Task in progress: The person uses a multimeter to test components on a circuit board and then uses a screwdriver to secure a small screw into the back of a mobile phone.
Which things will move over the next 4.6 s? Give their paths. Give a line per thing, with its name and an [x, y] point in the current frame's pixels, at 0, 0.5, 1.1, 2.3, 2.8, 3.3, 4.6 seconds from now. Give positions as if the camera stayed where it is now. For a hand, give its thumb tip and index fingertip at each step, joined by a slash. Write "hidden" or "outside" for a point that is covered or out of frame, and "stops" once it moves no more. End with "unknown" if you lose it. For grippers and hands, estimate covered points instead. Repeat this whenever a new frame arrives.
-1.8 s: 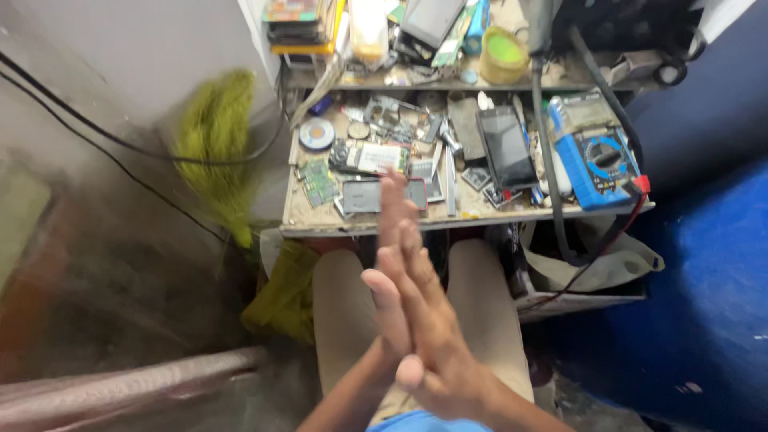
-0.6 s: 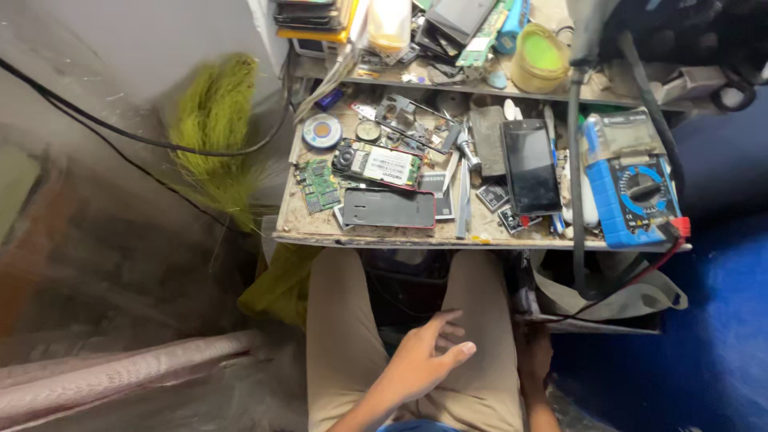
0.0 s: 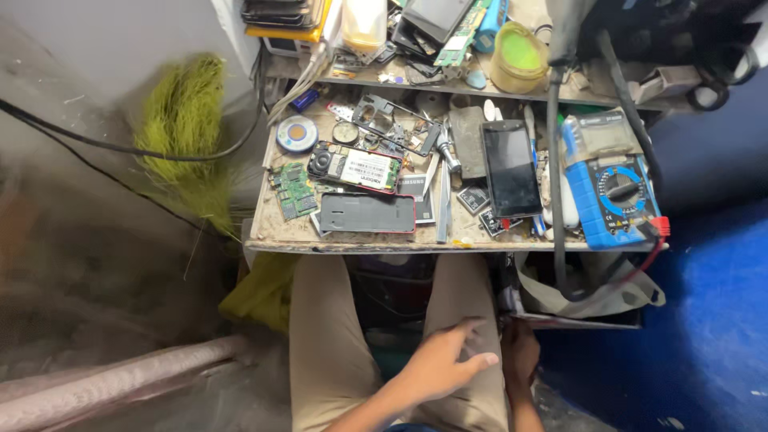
red multimeter probe: hidden [593, 365] [533, 347] [513, 300] [495, 309] [495, 318] [443, 148]
black multimeter probe: hidden [571, 357] [540, 333] [430, 346] [408, 332] [391, 326] [333, 193]
left hand: [489, 361]/[479, 323] [548, 378]/[534, 373] [559, 361]/[555, 329] [464, 337]/[464, 311] [431, 327]/[434, 312] [406, 322]/[408, 306] [361, 169]/[341, 162]
right hand: [507, 319]/[513, 313] [666, 351]/[626, 354] [495, 353]/[483, 344] [531, 334]/[534, 301] [520, 324]/[518, 302] [521, 332]/[518, 311] [436, 160]/[447, 152]

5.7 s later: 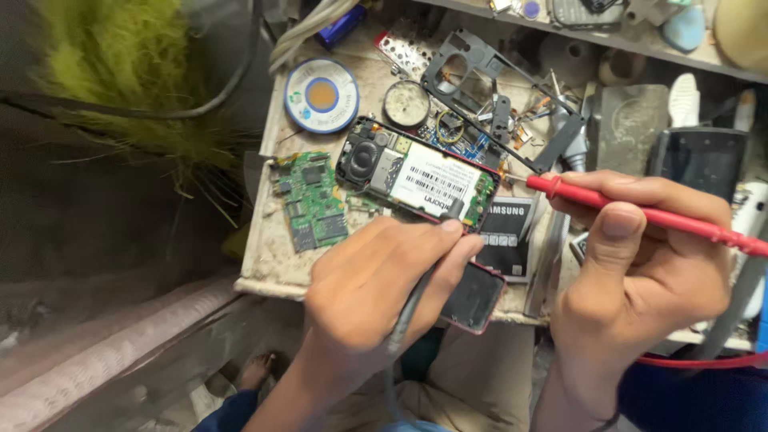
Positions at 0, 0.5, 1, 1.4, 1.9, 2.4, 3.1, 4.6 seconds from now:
red multimeter probe: [624, 210] [676, 210] [699, 218] [640, 212] [622, 195] [620, 194] [612, 195] [611, 194]
black multimeter probe: [422, 278] [441, 322] [456, 328] [420, 301] [427, 284] [430, 288] [432, 292] [431, 299]
left hand: [473, 243]/[454, 226] [464, 337]/[474, 323] [488, 340]/[492, 328] [465, 285]/[449, 261] [467, 277]/[463, 261] [471, 280]/[467, 264] [470, 292]/[469, 272] [469, 300]/[467, 279]
right hand: [616, 210]/[619, 196] [687, 218]/[662, 188] [710, 224]/[685, 179] [644, 210]/[627, 191] [618, 192]/[604, 176] [613, 190]/[599, 178] [604, 190]/[591, 179] [612, 186]/[593, 175]

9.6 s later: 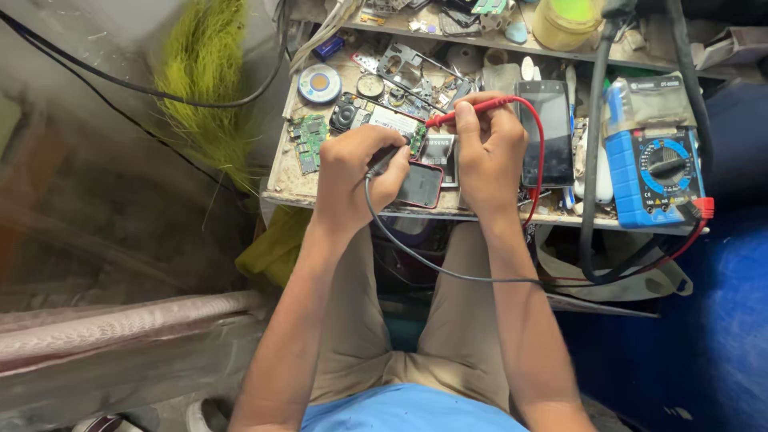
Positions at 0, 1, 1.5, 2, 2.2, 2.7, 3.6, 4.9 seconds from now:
red multimeter probe: [468, 110] [467, 111] [467, 110] [468, 110] [468, 112] [467, 91] [423, 96] [464, 118]
black multimeter probe: [385, 161] [384, 161] [383, 161] [385, 161] [385, 162] [296, 150] [328, 148] [377, 150]
left hand: [403, 153]/[400, 143] [402, 154]/[399, 144] [401, 154]/[398, 143] [400, 155]/[399, 144] [402, 154]/[401, 143] [313, 127]/[306, 120] [348, 137]/[339, 129] [401, 144]/[392, 133]
right hand: [462, 103]/[460, 106] [461, 103]/[457, 107] [461, 104]/[459, 108] [463, 103]/[458, 107] [463, 104]/[459, 108] [461, 87]/[459, 81] [419, 94]/[421, 84] [468, 111]/[472, 98]

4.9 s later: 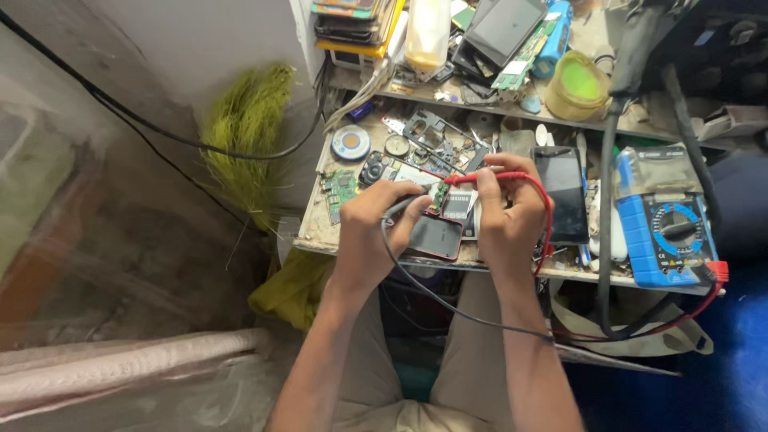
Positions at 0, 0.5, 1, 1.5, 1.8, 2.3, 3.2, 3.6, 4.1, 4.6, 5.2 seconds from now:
red multimeter probe: [482, 178] [433, 148] [423, 151] [418, 154] [419, 155] [421, 156] [419, 156] [420, 157] [422, 156] [477, 152] [478, 180]
black multimeter probe: [403, 204] [361, 194] [362, 189] [362, 190] [361, 189] [361, 189] [361, 191] [362, 190] [363, 191] [369, 203] [406, 209]
left hand: [426, 200]/[417, 190] [380, 182]/[371, 178] [383, 183]/[371, 180] [384, 181]/[371, 177] [385, 181]/[372, 178] [384, 182]/[373, 179] [384, 183]/[373, 181] [384, 183]/[373, 181] [385, 182]/[374, 181] [396, 189]/[389, 179] [424, 204]/[418, 197]
right hand: [486, 172]/[489, 161] [435, 144]/[439, 129] [421, 146]/[425, 137] [415, 150]/[421, 140] [416, 151]/[418, 140] [417, 151]/[420, 139] [416, 152]/[421, 142] [416, 151]/[423, 144] [420, 152]/[425, 140] [482, 142]/[488, 127] [481, 171]/[481, 161]

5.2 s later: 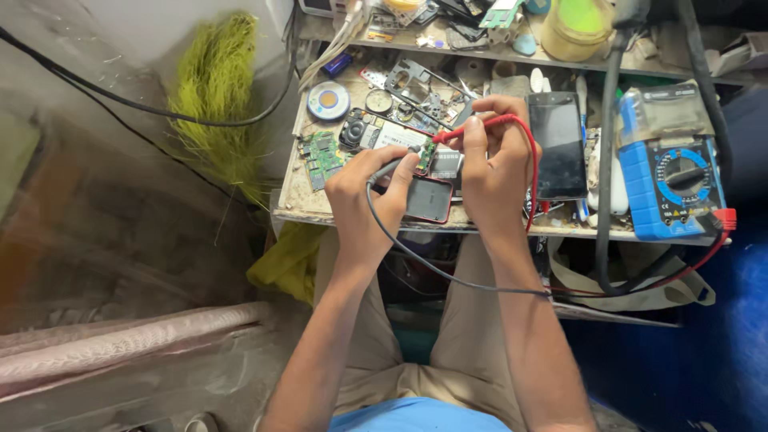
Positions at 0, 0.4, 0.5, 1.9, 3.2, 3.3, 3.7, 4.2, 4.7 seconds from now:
opened mobile phone with white label: [388, 139] [388, 139] [388, 139] [388, 139] [388, 139] [388, 139] [380, 140] [392, 120] [384, 195]
left hand: [411, 158]/[405, 152] [414, 159]/[405, 153] [414, 159]/[405, 153] [570, 374]/[561, 354] [416, 283]/[422, 284] [419, 282]/[423, 283] [420, 281]/[425, 283] [418, 282]/[422, 286] [334, 266]/[328, 236]
right hand: [474, 118]/[473, 107] [475, 116]/[476, 108] [475, 116]/[475, 108] [552, 351]/[562, 348] [436, 190]/[453, 149] [422, 176]/[436, 138] [376, 162]/[378, 130] [387, 126]/[391, 106] [377, 198]/[369, 203]

